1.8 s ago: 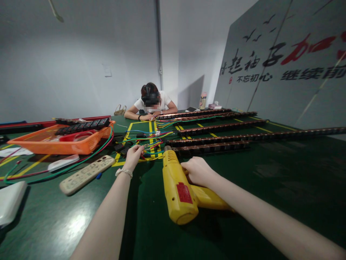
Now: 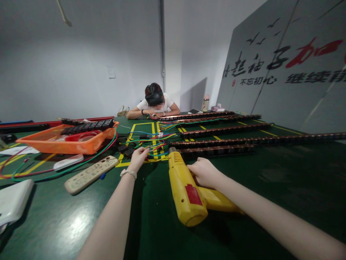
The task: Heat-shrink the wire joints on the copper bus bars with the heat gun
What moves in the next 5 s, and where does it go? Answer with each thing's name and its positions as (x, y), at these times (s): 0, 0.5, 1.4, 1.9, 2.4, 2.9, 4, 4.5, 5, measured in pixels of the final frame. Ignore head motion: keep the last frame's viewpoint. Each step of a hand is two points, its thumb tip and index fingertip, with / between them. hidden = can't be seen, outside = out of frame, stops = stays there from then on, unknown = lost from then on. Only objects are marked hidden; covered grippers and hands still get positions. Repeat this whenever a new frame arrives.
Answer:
yellow heat gun: (190, 191) (170, 195) (188, 195) (192, 194) (172, 192) (159, 190) (178, 189) (154, 192) (155, 192)
right hand: (192, 176)/(191, 175) (174, 180)/(173, 177) (191, 178)/(190, 179) (194, 177)/(192, 179) (175, 179)/(174, 176) (167, 176)/(166, 175) (183, 176)/(170, 153) (162, 177)/(149, 155) (165, 178)/(151, 156)

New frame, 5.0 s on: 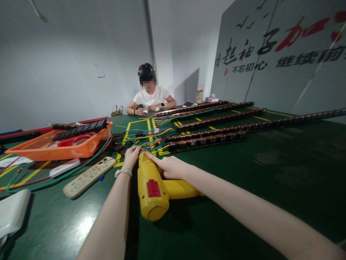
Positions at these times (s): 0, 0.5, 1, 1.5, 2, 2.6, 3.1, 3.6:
yellow heat gun: (155, 187) (159, 185) (179, 181) (187, 181) (169, 187) (159, 191) (186, 181) (186, 180)
right hand: (163, 173)/(147, 152) (167, 173)/(152, 152) (185, 166)/(168, 147) (191, 166)/(174, 147) (173, 172)/(157, 152) (167, 172)/(150, 153) (191, 165)/(175, 146) (192, 165)/(175, 146)

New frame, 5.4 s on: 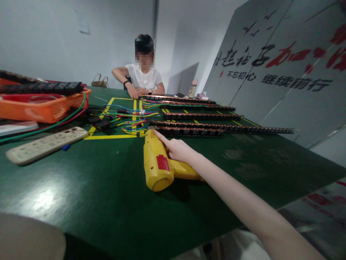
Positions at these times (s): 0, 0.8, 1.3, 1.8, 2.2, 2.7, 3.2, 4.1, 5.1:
yellow heat gun: (162, 162) (163, 164) (161, 165) (159, 165) (161, 166) (161, 166) (131, 169) (157, 164) (142, 167)
right hand: (170, 153)/(157, 132) (170, 154)/(157, 132) (171, 154)/(158, 132) (170, 154)/(157, 132) (169, 154)/(158, 132) (167, 153)/(155, 132) (141, 155)/(127, 133) (164, 151)/(160, 144) (151, 154)/(149, 151)

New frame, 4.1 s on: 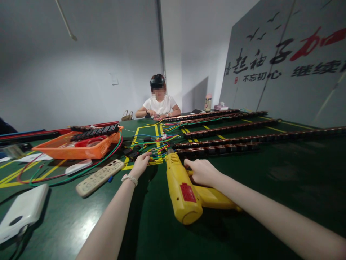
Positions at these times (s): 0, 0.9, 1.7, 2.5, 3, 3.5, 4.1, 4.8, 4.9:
yellow heat gun: (186, 189) (172, 194) (164, 195) (192, 189) (191, 191) (180, 197) (172, 199) (198, 192) (198, 192)
left hand: (150, 156)/(152, 153) (152, 156)/(153, 156) (151, 153)/(145, 158) (151, 154)/(153, 153) (151, 154)/(154, 155) stops
right hand: (191, 174)/(185, 167) (178, 179)/(175, 176) (171, 181)/(169, 176) (196, 174)/(192, 173) (195, 175)/(191, 174) (185, 179)/(181, 177) (178, 182)/(174, 179) (198, 176)/(194, 175) (199, 176)/(194, 175)

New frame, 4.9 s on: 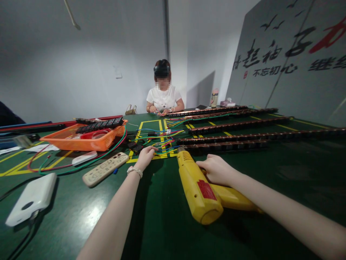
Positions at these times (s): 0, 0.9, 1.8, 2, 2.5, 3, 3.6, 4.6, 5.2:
yellow heat gun: (203, 188) (188, 191) (189, 193) (201, 191) (207, 188) (205, 189) (206, 188) (166, 184) (195, 186)
left hand: (154, 151)/(158, 150) (155, 152)/(158, 150) (153, 150)/(157, 151) (153, 149)/(156, 149) (153, 150)/(153, 150) (156, 153)/(157, 152) (156, 150)/(153, 149) (155, 148)/(149, 152) (151, 148)/(147, 150)
right hand: (204, 172)/(199, 171) (192, 175)/(188, 173) (193, 175)/(189, 173) (204, 172)/(199, 172) (209, 170)/(204, 171) (208, 170)/(203, 170) (209, 169)/(203, 170) (176, 171)/(173, 169) (200, 170)/(197, 169)

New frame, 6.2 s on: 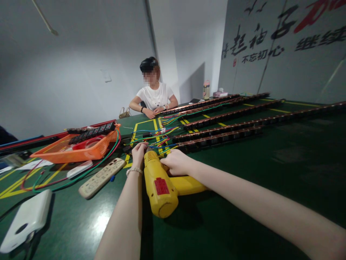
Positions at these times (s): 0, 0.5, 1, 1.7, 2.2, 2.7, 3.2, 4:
yellow heat gun: (162, 184) (175, 185) (199, 182) (172, 183) (166, 185) (199, 179) (204, 175) (165, 182)
right hand: (168, 170)/(166, 166) (179, 170)/(177, 168) (200, 164)/(197, 164) (176, 170)/(176, 168) (173, 171)/(172, 169) (198, 164)/(194, 164) (204, 162)/(203, 163) (171, 170)/(171, 167)

